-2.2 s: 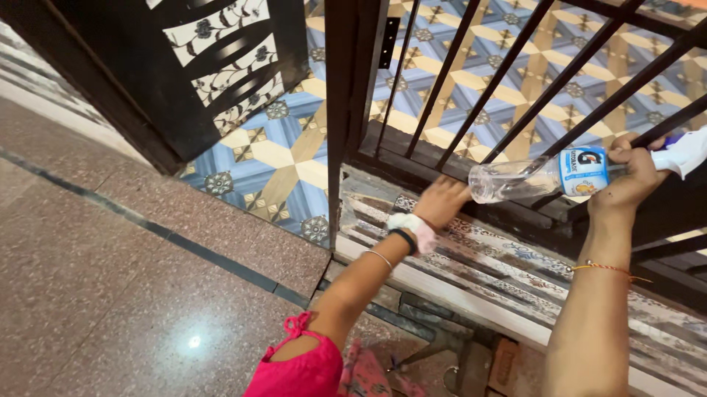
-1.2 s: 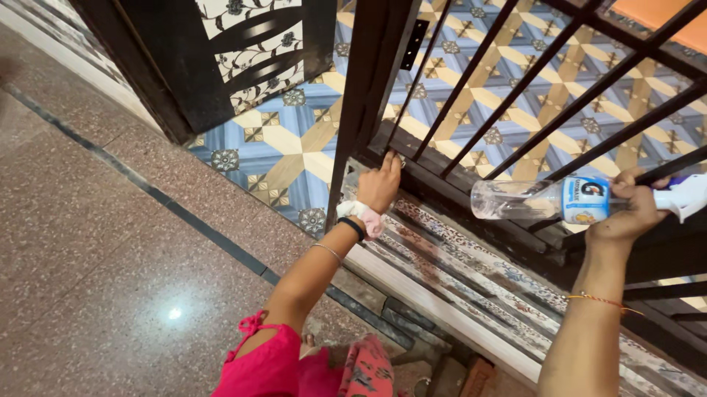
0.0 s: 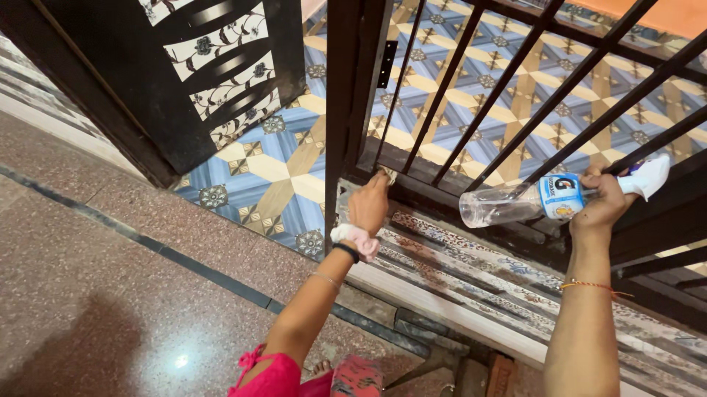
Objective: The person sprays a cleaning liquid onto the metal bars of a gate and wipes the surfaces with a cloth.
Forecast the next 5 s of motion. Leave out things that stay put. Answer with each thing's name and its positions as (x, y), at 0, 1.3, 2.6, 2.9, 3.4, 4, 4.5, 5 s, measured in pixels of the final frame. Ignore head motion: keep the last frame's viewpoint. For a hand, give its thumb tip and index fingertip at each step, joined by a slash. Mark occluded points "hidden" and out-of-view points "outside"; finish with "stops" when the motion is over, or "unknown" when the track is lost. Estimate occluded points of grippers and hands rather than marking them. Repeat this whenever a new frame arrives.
clear spray bottle with blue label: (555, 196) (539, 183) (541, 186) (539, 187) (544, 186) (540, 181) (543, 187) (543, 187)
small beige cloth: (388, 174) (432, 68) (433, 70) (432, 71) (422, 102) (405, 145) stops
left hand: (384, 184)/(385, 178) (439, 70)/(431, 66) (444, 71)/(432, 60) (441, 71)/(430, 65) (430, 103)/(420, 96) (411, 145)/(404, 139) (413, 148)/(405, 144) (415, 150)/(409, 146)
right hand: (595, 178)/(611, 165) (575, 164)/(583, 158) (579, 167)/(583, 163) (580, 169)/(584, 164) (583, 166)/(588, 161) (581, 158)/(582, 153) (585, 166)/(594, 156) (584, 167)/(590, 162)

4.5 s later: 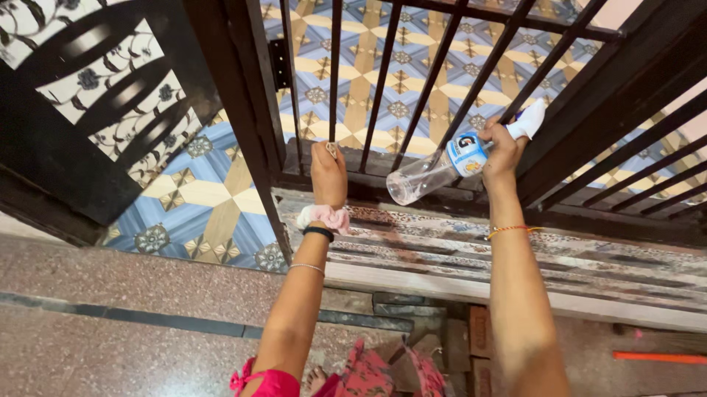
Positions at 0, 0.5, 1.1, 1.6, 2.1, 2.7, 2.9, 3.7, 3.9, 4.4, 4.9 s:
clear spray bottle with blue label: (462, 158) (461, 158) (463, 157) (470, 158) (472, 158) (472, 160) (473, 159) (477, 164) stops
small beige cloth: (331, 150) (332, 149) (333, 68) (343, 99) (343, 142) (348, 48) (348, 67) (345, 159) (347, 156) (360, 89) (350, 154)
left hand: (337, 147)/(328, 144) (339, 148)/(332, 146) (343, 59)/(337, 64) (353, 94)/(346, 96) (350, 135)/(343, 139) (362, 44)/(351, 34) (359, 60)/(350, 65) (351, 155)/(347, 147) (353, 154)/(348, 143) (371, 80)/(364, 83) (357, 148)/(350, 150)
right hand: (490, 131)/(496, 120) (490, 132)/(493, 127) (491, 131)/(495, 126) (498, 133)/(503, 128) (501, 133)/(507, 124) (499, 133)/(509, 124) (500, 133)/(511, 122) (503, 138)/(518, 121) (507, 138)/(520, 122) (508, 138)/(522, 122) (507, 143)/(520, 128)

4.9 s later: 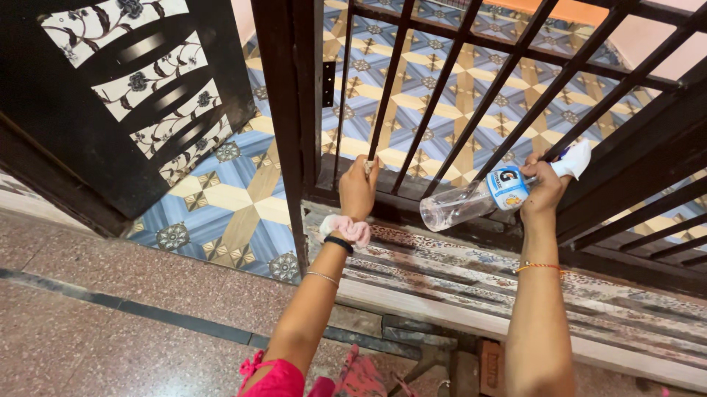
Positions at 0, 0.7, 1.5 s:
small beige cloth: (369, 167) (331, 112) (339, 134)
left hand: (377, 161)/(369, 163) (343, 112)/(325, 94) (346, 129)/(340, 128)
right hand: (532, 167)/(547, 154) (534, 164)/(551, 149) (511, 175)/(513, 172)

